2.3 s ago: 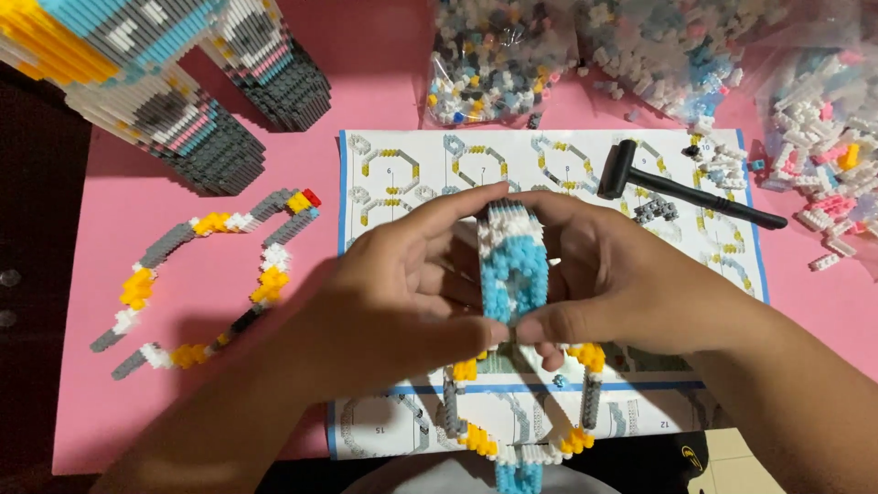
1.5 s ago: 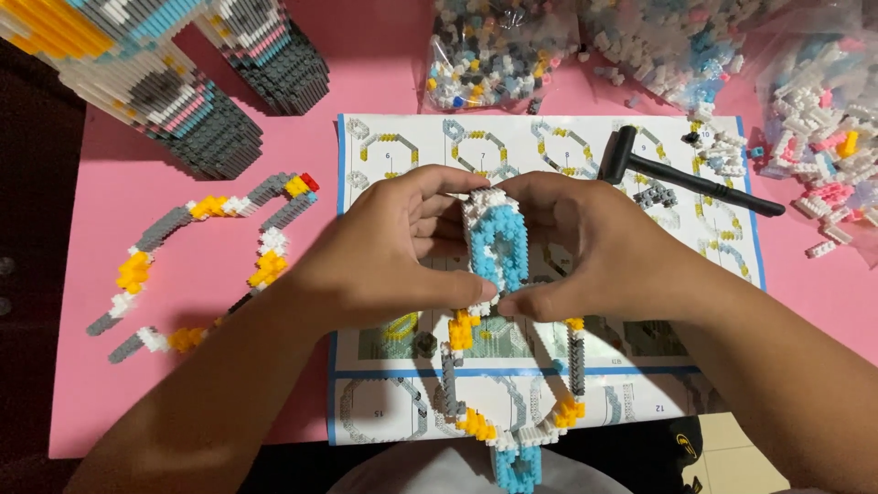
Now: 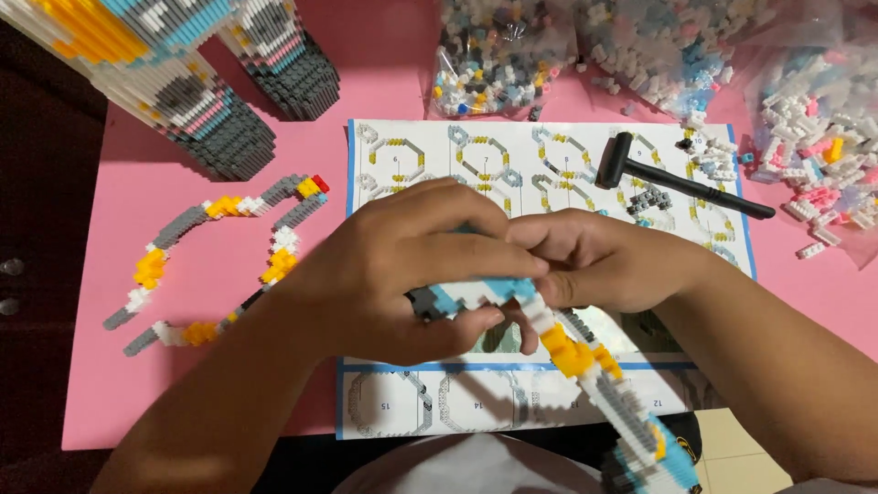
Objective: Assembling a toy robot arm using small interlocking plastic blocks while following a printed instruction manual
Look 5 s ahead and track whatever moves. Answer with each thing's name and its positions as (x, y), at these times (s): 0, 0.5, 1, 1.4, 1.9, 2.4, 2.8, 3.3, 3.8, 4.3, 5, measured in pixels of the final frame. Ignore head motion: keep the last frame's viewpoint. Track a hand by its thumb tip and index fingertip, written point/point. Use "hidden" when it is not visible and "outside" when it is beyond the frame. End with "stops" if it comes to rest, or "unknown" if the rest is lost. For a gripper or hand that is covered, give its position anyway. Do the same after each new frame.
ring-shaped block assembly with two blue and white robot arms: (569, 357) (579, 346) (593, 320) (540, 303) (523, 328) (529, 335) (623, 255) (491, 245) (447, 238) (457, 229) (459, 225)
left hand: (497, 300)/(530, 271) (492, 286)/(523, 261) (502, 267)/(511, 201) (482, 222)/(450, 101) (511, 265)/(486, 136) (522, 263)/(488, 146) (478, 307)/(597, 289) (434, 309)/(433, 224) (534, 303)/(519, 183) (539, 268)/(523, 186) (535, 262)/(526, 202)
right hand: (539, 302)/(490, 291) (534, 283)/(486, 286) (538, 262)/(492, 261) (555, 226)/(552, 179) (528, 270)/(507, 187) (547, 225)/(552, 241) (802, 123)/(649, 125) (680, 158)/(604, 119) (576, 249)/(544, 198) (593, 247)/(550, 194) (575, 248)/(547, 199)

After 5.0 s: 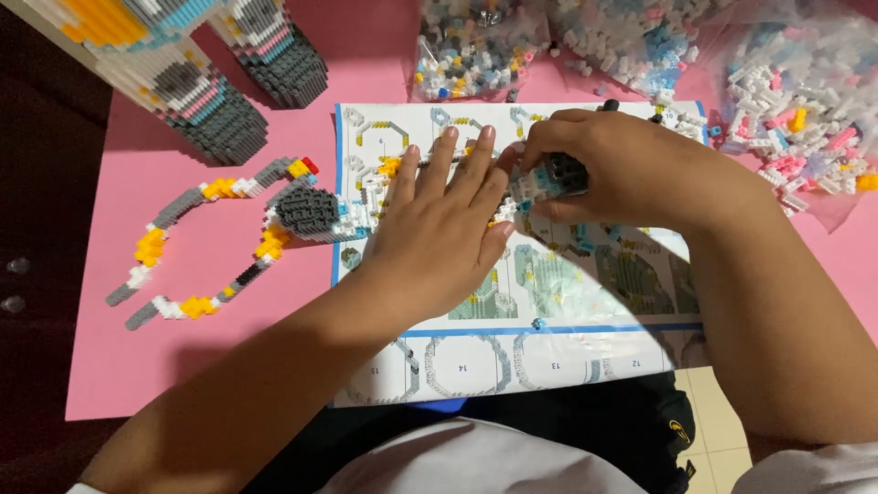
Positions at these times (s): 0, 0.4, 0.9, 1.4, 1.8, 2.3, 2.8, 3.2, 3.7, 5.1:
ring-shaped block assembly with two blue and white robot arms: (439, 195) (434, 196) (435, 196) (433, 194) (439, 171) (487, 174) (424, 154) (396, 145) (395, 136) hidden
left hand: (510, 225)/(501, 172) (510, 227)/(502, 176) (510, 227)/(502, 174) (515, 253)/(494, 147) (499, 203)/(489, 165) (536, 197)/(471, 176) (385, 110)/(378, 98) (348, 129)/(361, 97) (348, 136)/(355, 98) unknown
right hand: (547, 212)/(520, 168) (544, 213)/(520, 174) (547, 215)/(520, 173) (566, 218)/(537, 156) (576, 140)/(562, 112) (657, 142)/(569, 99) (513, 176)/(510, 79) (399, 137)/(407, 96) (413, 119)/(423, 91) unknown

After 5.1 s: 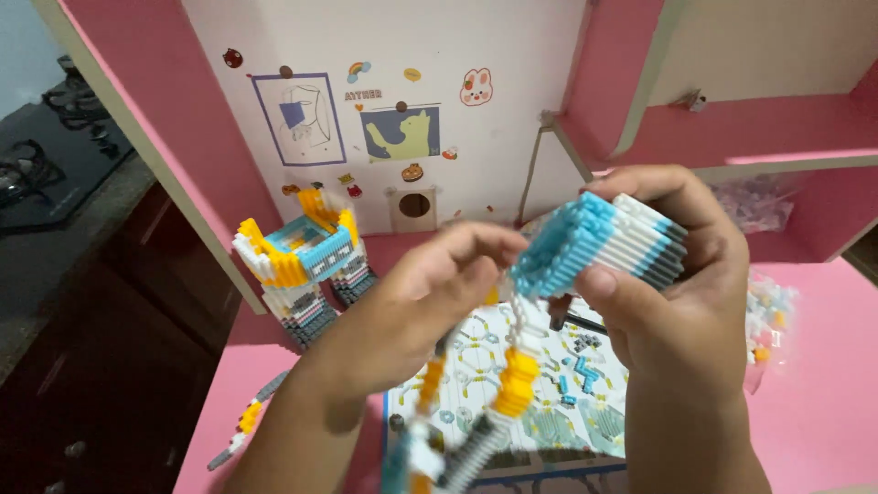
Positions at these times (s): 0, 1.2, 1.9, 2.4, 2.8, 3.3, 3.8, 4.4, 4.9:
ring-shaped block assembly with two blue and white robot arms: (501, 357) (511, 298) (531, 301) (535, 303) (536, 283) (532, 330) (506, 289) (523, 300) (520, 297)
left hand: (494, 271)/(529, 252) (486, 297)/(519, 262) (576, 366)/(526, 243) (574, 361)/(531, 248) (590, 361)/(547, 254) (494, 287)/(495, 217) (489, 270)/(498, 248) (513, 283)/(501, 253) (511, 284)/(501, 254)
right hand: (583, 271)/(595, 202) (576, 278)/(566, 244) (537, 235)/(490, 226) (556, 225)/(521, 198) (551, 224)/(527, 209) (582, 254)/(539, 225) (533, 265)/(545, 202) (516, 426)/(528, 347) outside/(523, 434)

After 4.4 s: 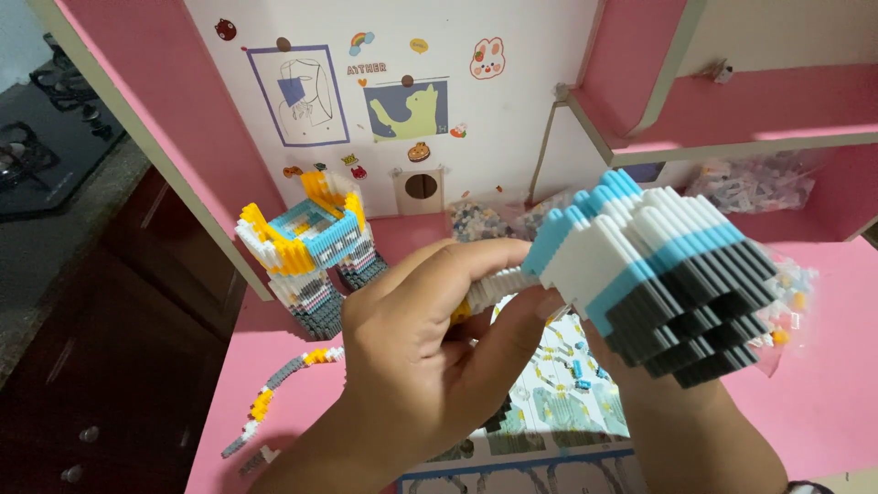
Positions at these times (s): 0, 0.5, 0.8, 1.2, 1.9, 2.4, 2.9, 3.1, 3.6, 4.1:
ring-shaped block assembly with two blue and white robot arms: (549, 302) (550, 304) (521, 312) (526, 313) (566, 358) (553, 388) (546, 399) (539, 395) (532, 406) (539, 406)
left hand: (545, 291)/(530, 257) (544, 294)/(531, 258) (484, 271)/(504, 236) (450, 277)/(476, 251) (537, 376)/(553, 374) (549, 473)/(598, 446) (552, 472)/(603, 461) (548, 463)/(592, 457) (577, 470)/(625, 461) (579, 456)/(620, 493)
right hand: (538, 431)/(549, 346) outside/(551, 447) (573, 310)/(570, 225) (549, 388)/(566, 282) unknown

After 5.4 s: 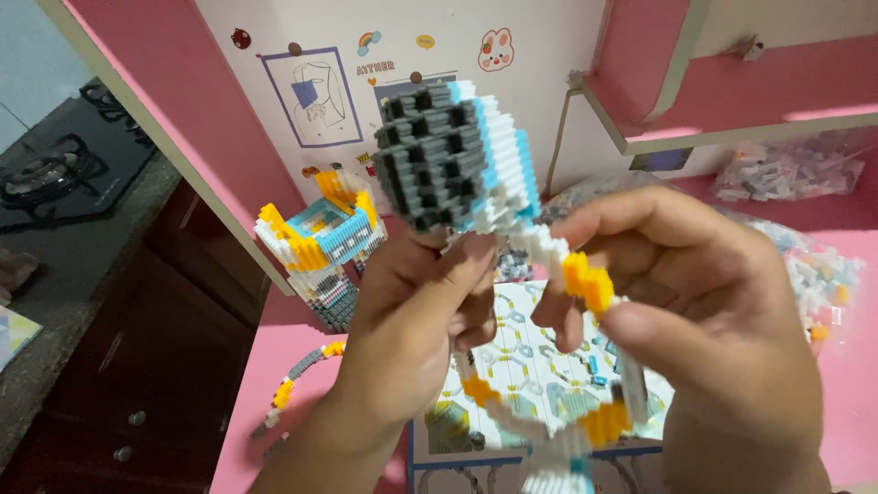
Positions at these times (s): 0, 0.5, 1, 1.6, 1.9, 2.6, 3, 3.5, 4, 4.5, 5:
ring-shaped block assembly with two blue and white robot arms: (528, 309) (486, 317) (532, 229) (487, 160) (471, 155) (533, 101) (521, 82) (523, 84) (524, 88) (619, 110) (668, 89)
left hand: (488, 245)/(466, 297) (438, 244)/(482, 243) (443, 223)/(438, 212) (411, 177)/(401, 168) (394, 169)/(379, 157) (331, 142)/(384, 128) (340, 137)/(343, 93) (351, 138)/(354, 90) (348, 147)/(356, 107) (495, 241)/(467, 200) (545, 285)/(544, 271)
right hand: (589, 305)/(563, 244) (609, 298)/(507, 212) (616, 238)/(610, 213) (606, 226)/(655, 65) (640, 175)/(604, 115) (724, 117)/(674, 85) (690, 112)/(667, 72) (683, 113)/(656, 65) (689, 111)/(661, 65) (710, 94)/(595, 118) (624, 235)/(588, 195)

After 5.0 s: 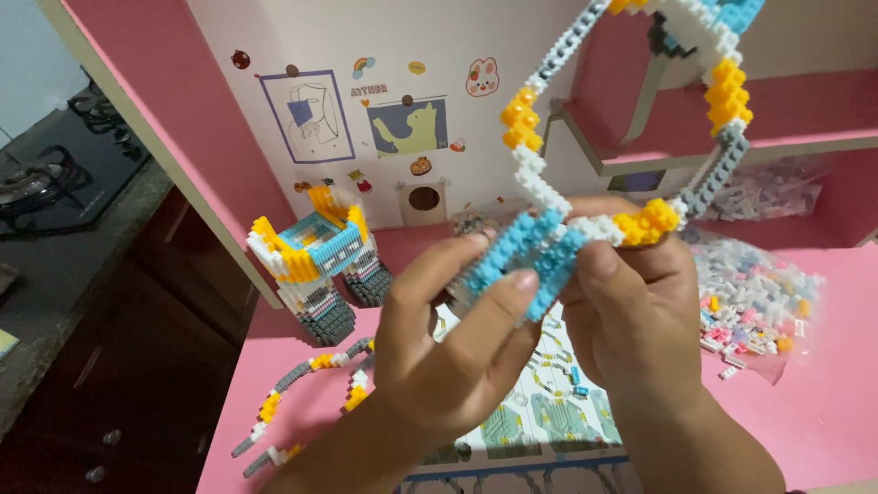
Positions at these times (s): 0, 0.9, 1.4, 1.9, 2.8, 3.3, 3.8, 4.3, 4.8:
ring-shaped block assembly with two blue and white robot arms: (624, 123) (557, 157) (587, 198) (581, 213) (573, 201) (564, 167) (604, 251) (604, 183) (460, 133)
left hand: (522, 295)/(519, 281) (489, 310)/(528, 286) (480, 361)/(542, 294) (520, 373)/(530, 355) (508, 352)/(552, 313) (419, 238)/(510, 304) (434, 221)/(523, 242) (426, 216)/(454, 194) (300, 178)/(326, 157)
right hand: (591, 250)/(559, 213) (528, 314)/(471, 265) (546, 366)/(490, 312) (544, 380)/(483, 326) (530, 362)/(470, 313) (578, 258)/(476, 221) (550, 194)/(534, 188) (514, 202)/(504, 167) (720, 112)/(638, 73)

